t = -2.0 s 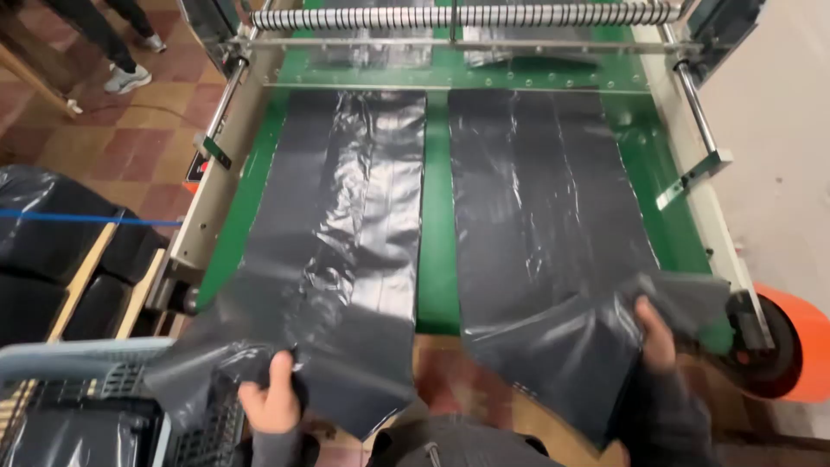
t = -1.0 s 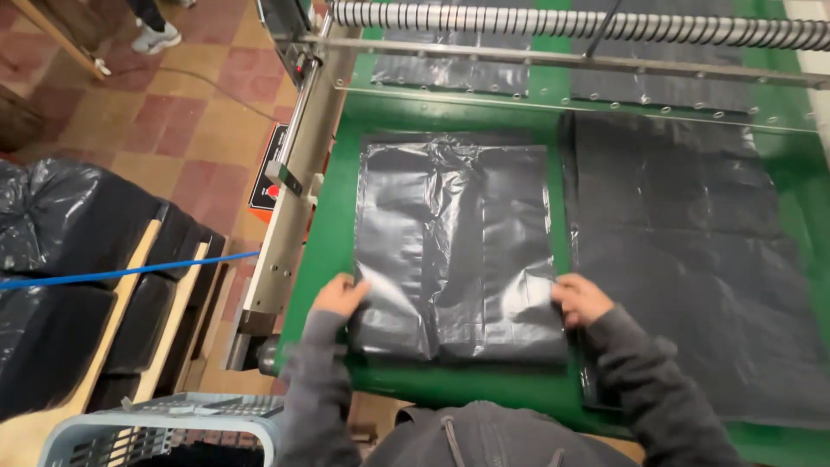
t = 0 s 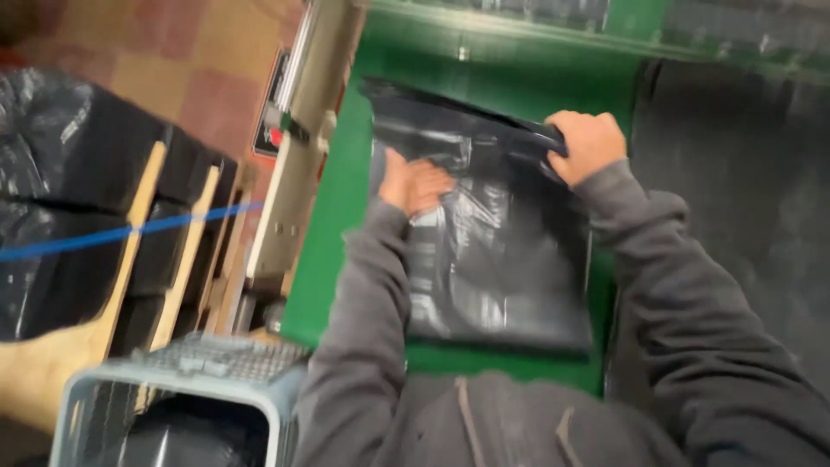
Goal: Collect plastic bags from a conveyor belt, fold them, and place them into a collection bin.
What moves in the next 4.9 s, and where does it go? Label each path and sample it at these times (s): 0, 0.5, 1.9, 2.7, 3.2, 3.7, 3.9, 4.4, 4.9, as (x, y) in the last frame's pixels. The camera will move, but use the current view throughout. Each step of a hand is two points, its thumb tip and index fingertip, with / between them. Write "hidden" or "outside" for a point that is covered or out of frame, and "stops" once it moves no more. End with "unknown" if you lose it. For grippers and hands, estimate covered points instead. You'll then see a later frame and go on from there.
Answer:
stack of black plastic bags: (490, 221) (471, 280) (378, 284) (382, 292) stops
stack of black plastic bags: (739, 221) (739, 221) (643, 233) (658, 188) (637, 206) (643, 235) (661, 274) (649, 273) (648, 285)
left hand: (388, 144)/(429, 162) (384, 313)/(363, 280) (523, 286)/(512, 260) (547, 259)/(527, 242) (531, 277)/(508, 263) (656, 195)/(667, 191) (549, 164)/(593, 174) (564, 256)/(522, 233) (602, 359)/(595, 358)
right hand: (551, 158)/(552, 127) (538, 362)/(527, 346) (752, 251)/(770, 226) (783, 60)/(800, 41) (742, 66)/(750, 53) (728, 110)/(732, 85) (770, 227)/(771, 210) (749, 362)/(741, 348) (625, 374)/(641, 341)

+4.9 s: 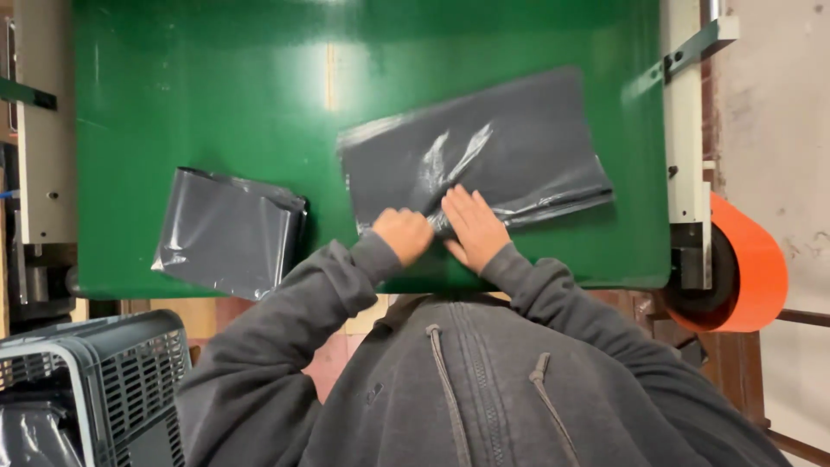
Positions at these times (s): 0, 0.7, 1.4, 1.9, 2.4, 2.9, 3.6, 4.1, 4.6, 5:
stack of black plastic bags: (231, 233) (231, 233) (360, 203) (348, 256) (171, 423) (160, 446) (128, 439) outside stops
stack of black plastic bags: (473, 156) (522, 179) (339, 200) (328, 263) (142, 435) (141, 453) (117, 445) outside stops
left hand: (426, 229)/(420, 230) (452, 156)/(426, 157) (260, 207)/(235, 202) (288, 263)/(273, 252) (34, 430)/(22, 442) (71, 438)/(68, 452) (2, 459)/outside (270, 368)/(274, 356) (314, 342)/(317, 336) (255, 340)/(282, 325)
right hand: (445, 236)/(444, 198) (555, 222)/(552, 216) (395, 230)/(401, 213) (398, 233)/(381, 191) (164, 424)/(169, 408) outside outside (463, 304)/(454, 299) (513, 333)/(510, 317) (503, 345)/(498, 328)

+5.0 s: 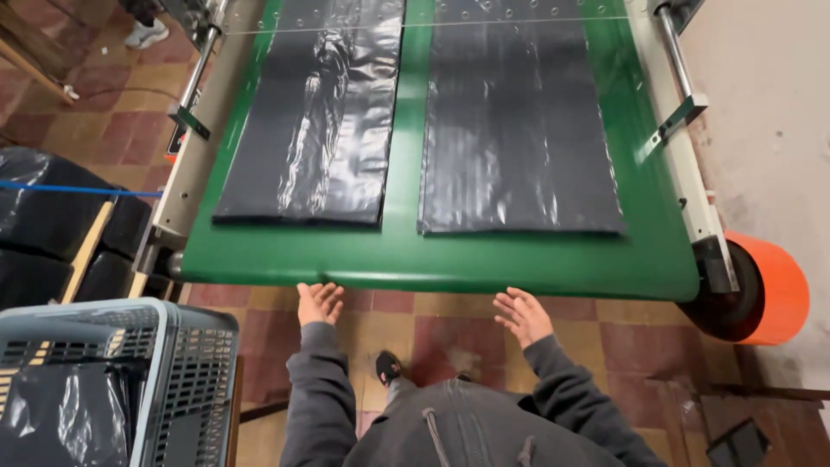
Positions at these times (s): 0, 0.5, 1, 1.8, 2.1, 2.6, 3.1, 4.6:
stack of black plastic bags: (318, 110) (317, 193) (334, 129) (380, 129) (383, 150) (385, 142) (380, 152) (352, 204)
stack of black plastic bags: (519, 117) (533, 210) (556, 129) (573, 141) stops
left hand: (297, 282)/(318, 283) (249, 335)/(254, 336) (308, 37)/(319, 62) (303, 193)/(297, 195) (292, 190)/(289, 203) (321, 167)/(312, 147) (287, 120)/(338, 137) (307, 196)/(293, 176)
right hand: (516, 299)/(511, 290) (582, 336)/(577, 330) (527, 64)/(524, 56) (460, 177)/(466, 182) (459, 136)/(468, 135) (447, 99)/(455, 73) (426, 102)/(417, 93) (582, 186)/(592, 175)

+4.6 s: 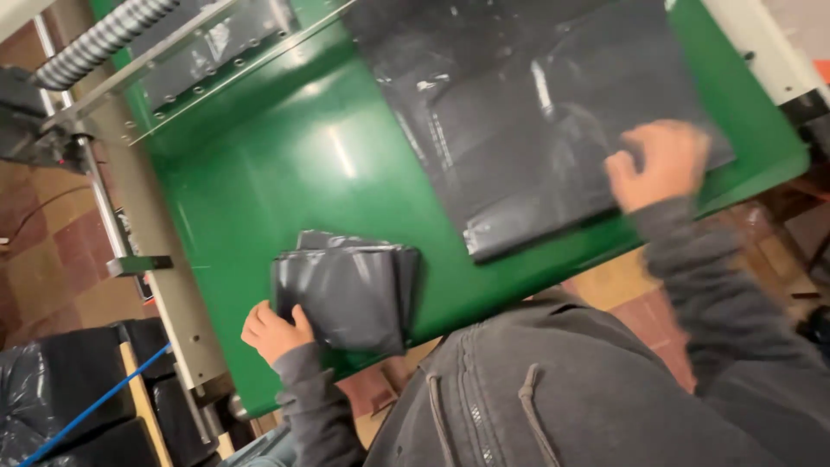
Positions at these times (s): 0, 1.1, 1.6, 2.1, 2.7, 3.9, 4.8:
stack of black plastic bags: (348, 296) (304, 262) (304, 262) (304, 262) (304, 262) (304, 262) (378, 231)
stack of black plastic bags: (538, 110) (466, 67) (459, 72) (470, 97) (497, 122) (583, 141) (378, 215)
left hand: (296, 310)/(268, 303) (364, 151)/(357, 156) (449, 72)/(430, 52) (313, 109)/(352, 106) (479, 237)/(471, 234) (504, 198)/(482, 176) (305, 231)/(307, 225)
right hand: (618, 159)/(628, 137) outside outside (562, 100)/(551, 100) (500, 219)/(479, 189) (610, 140)/(593, 116) (449, 206)/(451, 197)

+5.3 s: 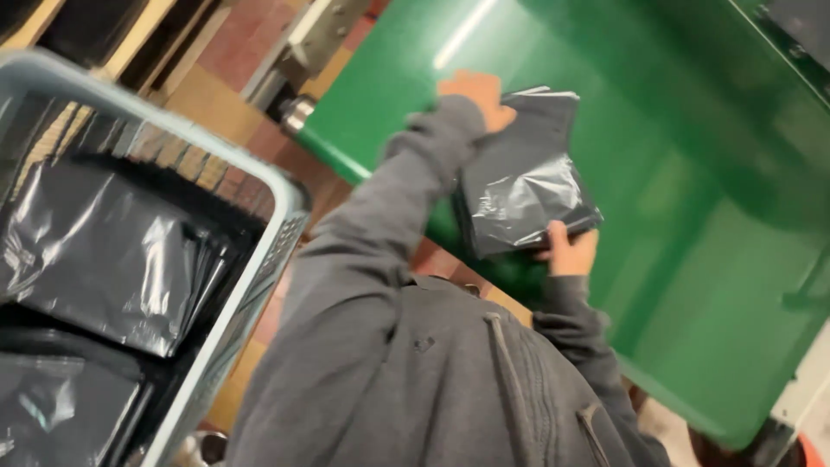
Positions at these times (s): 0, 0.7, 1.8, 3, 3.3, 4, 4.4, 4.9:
stack of black plastic bags: (525, 179) (226, 204) (228, 216) stops
stack of black plastic bags: (528, 171) (222, 200) (229, 213) stops
stack of black plastic bags: hidden hidden outside outside (498, 121) (637, 55) (598, 107) (578, 137)
stack of black plastic bags: hidden hidden outside outside (705, 311) (746, 275) stops
left hand: (497, 115)/(482, 104) (200, 138)/(188, 141) (208, 150)/(196, 135) (418, 167)/(425, 181) (364, 225)/(364, 204) (632, 25)/outside (446, 129)/(429, 134) (608, 157)/(622, 126)
right hand: (557, 222)/(573, 218) (326, 233)/(316, 210) (505, 275)/(499, 273) (577, 310)/(561, 296) (575, 373)/(568, 379) (616, 171)/(613, 174) (606, 230)/(608, 231) (721, 104)/(767, 76)

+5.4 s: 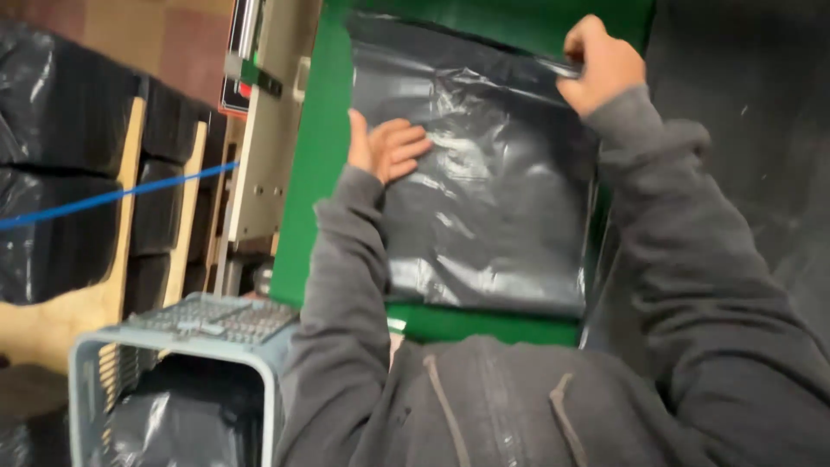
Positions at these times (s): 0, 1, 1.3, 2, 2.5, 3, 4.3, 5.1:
stack of black plastic bags: (480, 175) (502, 261) (504, 243) (386, 239) stops
stack of black plastic bags: (746, 169) (746, 169) (746, 169) (657, 180) (668, 184) (649, 94) (653, 186) (706, 202)
left hand: (347, 113)/(408, 121) (474, 331)/(465, 326) (421, 225)/(436, 243) (552, 287)/(525, 271) (552, 243)/(524, 209) (542, 177)/(519, 183) (518, 145)/(514, 141) (705, 162)/(651, 183)
right hand: (570, 85)/(572, 60) (491, 342)/(479, 326) (556, 279)/(548, 278) (793, 198)/(827, 156) outside outside (786, 256)/(782, 241) (776, 281)/(754, 278)

